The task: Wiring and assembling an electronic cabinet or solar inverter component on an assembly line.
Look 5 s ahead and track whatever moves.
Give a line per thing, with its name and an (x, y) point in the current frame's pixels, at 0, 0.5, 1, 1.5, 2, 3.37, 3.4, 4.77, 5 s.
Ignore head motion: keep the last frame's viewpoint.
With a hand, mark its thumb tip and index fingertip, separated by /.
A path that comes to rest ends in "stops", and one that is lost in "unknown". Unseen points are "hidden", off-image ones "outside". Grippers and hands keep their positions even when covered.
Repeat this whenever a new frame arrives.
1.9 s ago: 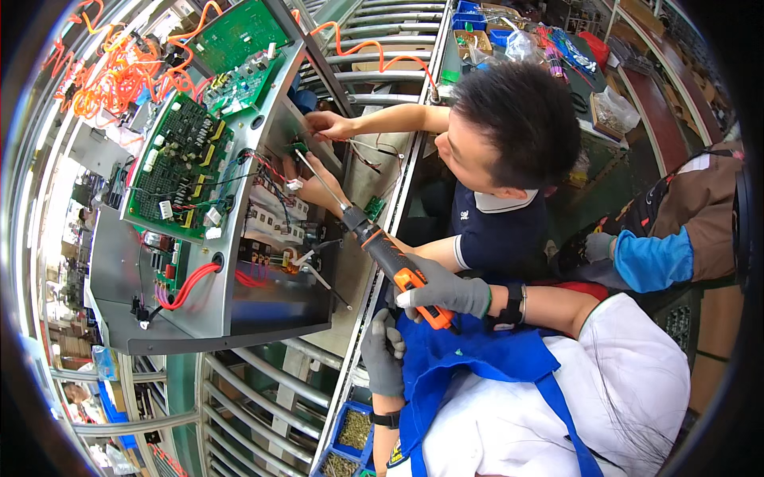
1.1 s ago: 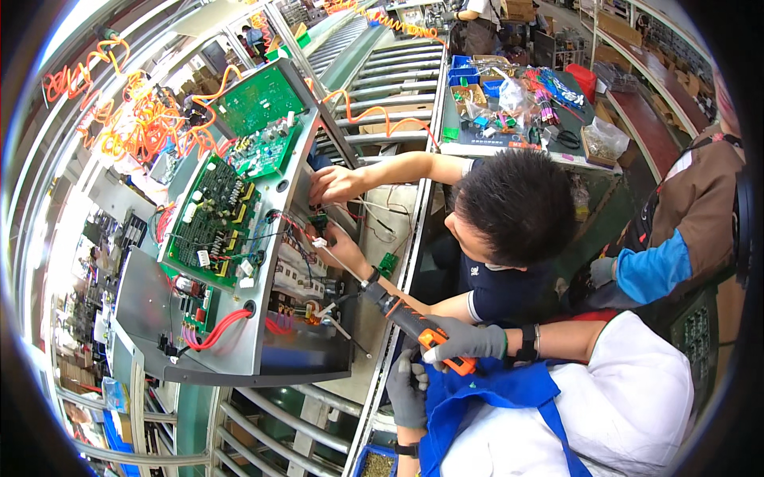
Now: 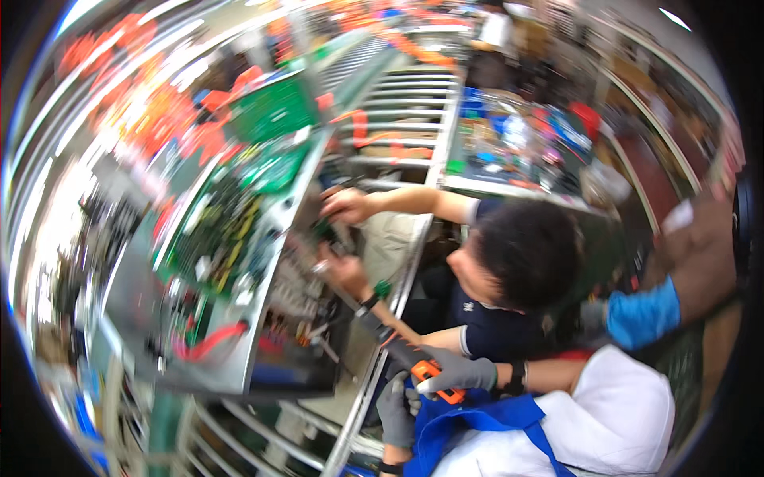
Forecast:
orange and black electric screwdriver: (405, 354) (405, 349) (404, 353) (410, 348) (412, 345) (424, 350) (424, 348) (420, 350) (416, 354)
left hand: (396, 380)/(410, 374) (399, 380)/(410, 374) (392, 376)/(405, 372) (394, 384)/(408, 377) (397, 374)/(413, 369) (377, 339)/(389, 346) (380, 343)/(393, 348) (419, 353)/(423, 348) (425, 355)/(427, 348)

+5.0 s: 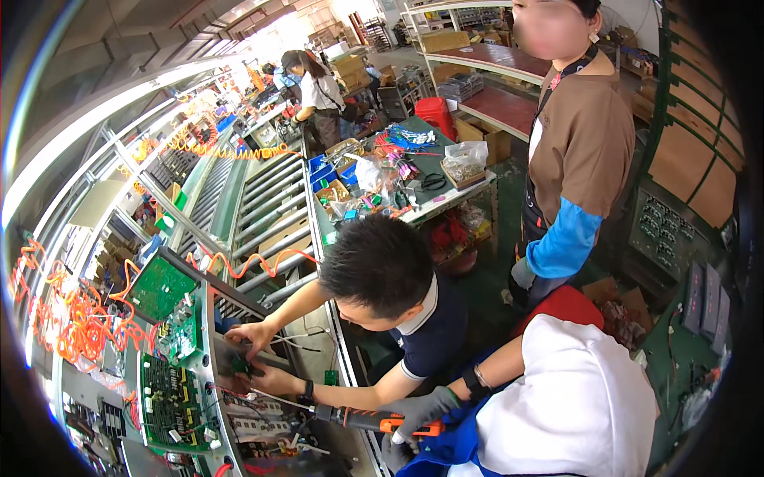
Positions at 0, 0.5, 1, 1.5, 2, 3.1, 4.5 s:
orange and black electric screwdriver: (368, 420) (377, 418) (376, 416) (354, 410) (326, 412) (315, 413) (307, 420)
left hand: (392, 411)/(392, 404) (402, 432)/(410, 424) (403, 431)/(413, 424) (397, 431)/(407, 426) (370, 435)/(373, 430) (367, 445)/(363, 440) outside
right hand: (398, 442)/(379, 430) (410, 441)/(390, 430) (407, 437)/(386, 425) (383, 433)/(369, 418) (340, 439)/(341, 422) (324, 438)/(328, 426) (311, 447)/(319, 433)

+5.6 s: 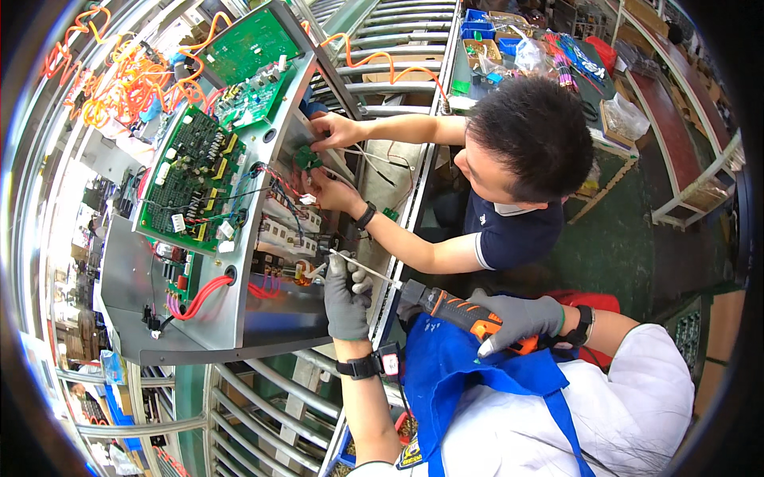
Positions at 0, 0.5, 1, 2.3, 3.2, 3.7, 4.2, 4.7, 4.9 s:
orange and black electric screwdriver: (462, 314) (455, 311) (448, 301) (368, 256) (357, 264) (466, 285) (462, 302) (462, 313) (462, 317)
left hand: (330, 257)/(346, 257) (311, 249)/(325, 247) (320, 235)/(338, 232) (320, 313)/(323, 298) (291, 351)/(276, 342) (366, 329)/(373, 325) (373, 320)/(382, 317) (377, 323)/(383, 321) (380, 322)/(388, 320)
right hand: (481, 357)/(465, 322) (479, 351)/(470, 324) (467, 344)/(452, 311) (356, 285)/(372, 275) (338, 294)/(359, 276) (479, 324)/(468, 298) (480, 343)/(466, 315) (482, 352)/(463, 318) (483, 360)/(459, 320)

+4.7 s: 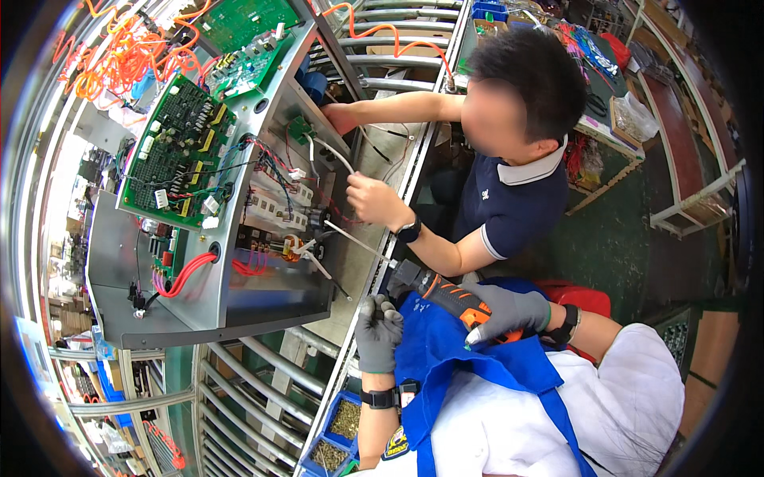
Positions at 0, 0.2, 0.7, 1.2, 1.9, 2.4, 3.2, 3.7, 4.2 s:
orange and black electric screwdriver: (454, 301) (453, 305) (452, 313) (457, 298) (433, 288) (389, 325) (424, 325) (428, 323) (452, 325)
left hand: (366, 303)/(373, 301) (369, 302)/(377, 300) (371, 302)/(378, 300) (379, 292)/(387, 287) (357, 419)/(349, 426) (350, 427)/(341, 429) (335, 421)/(336, 427) (319, 415)/(329, 420) (344, 322)/(355, 314)
right hand: (471, 344)/(454, 306) (471, 351)/(449, 307) (469, 358)/(447, 311) (476, 345)/(454, 301) (460, 309)/(432, 292) (435, 358)/(391, 326) (460, 363)/(425, 330) (461, 360)/(431, 330) (486, 365)/(456, 332)

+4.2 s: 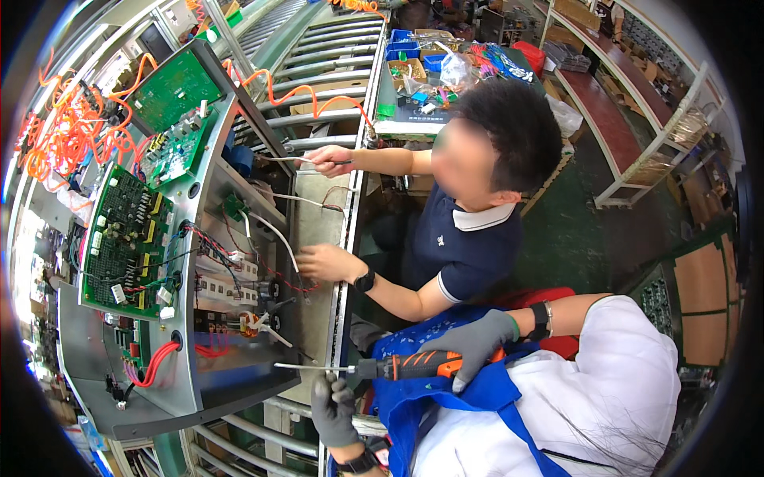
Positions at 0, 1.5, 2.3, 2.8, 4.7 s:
left hand: (314, 384)/(323, 374) (274, 361)/(289, 357) (277, 350)/(288, 344) (277, 356)/(289, 350) (275, 363)/(290, 351)
right hand: (461, 393)/(424, 370) (469, 391)/(439, 372) (465, 386)/(434, 368) stops

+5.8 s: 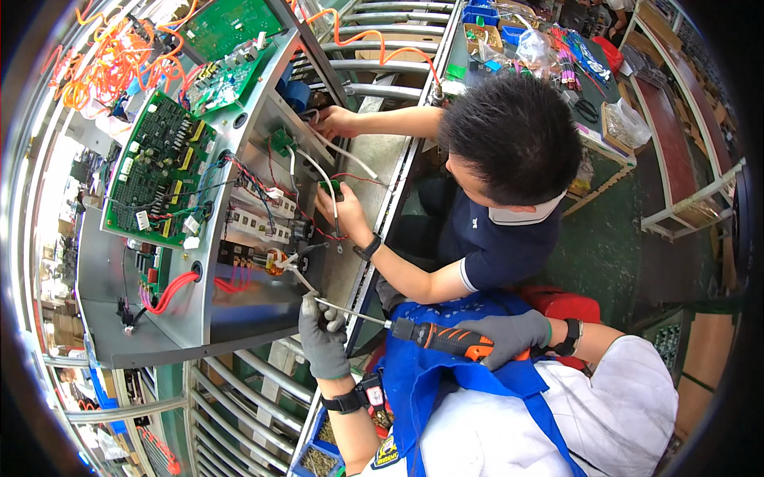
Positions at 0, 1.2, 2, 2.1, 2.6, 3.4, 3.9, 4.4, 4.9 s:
orange and black electric screwdriver: (449, 340) (450, 343) (459, 333) (458, 327) (454, 316) (356, 256) (354, 253) (344, 250) (335, 253)
left hand: (304, 300)/(316, 294) (305, 306)/(317, 299) (315, 285)/(328, 278) (318, 275)/(332, 270) (322, 251)/(331, 248) (307, 294)/(321, 288) (304, 307)/(316, 301) (311, 313)/(315, 303) (290, 320)/(280, 308)
right hand: (478, 378)/(453, 345) (480, 381)/(455, 346) (486, 372)/(462, 334) (482, 370)/(460, 330) (475, 364)/(459, 319) (347, 291)/(364, 273) (342, 282)/(357, 271) (336, 276)/(350, 269) (319, 278)/(340, 270)

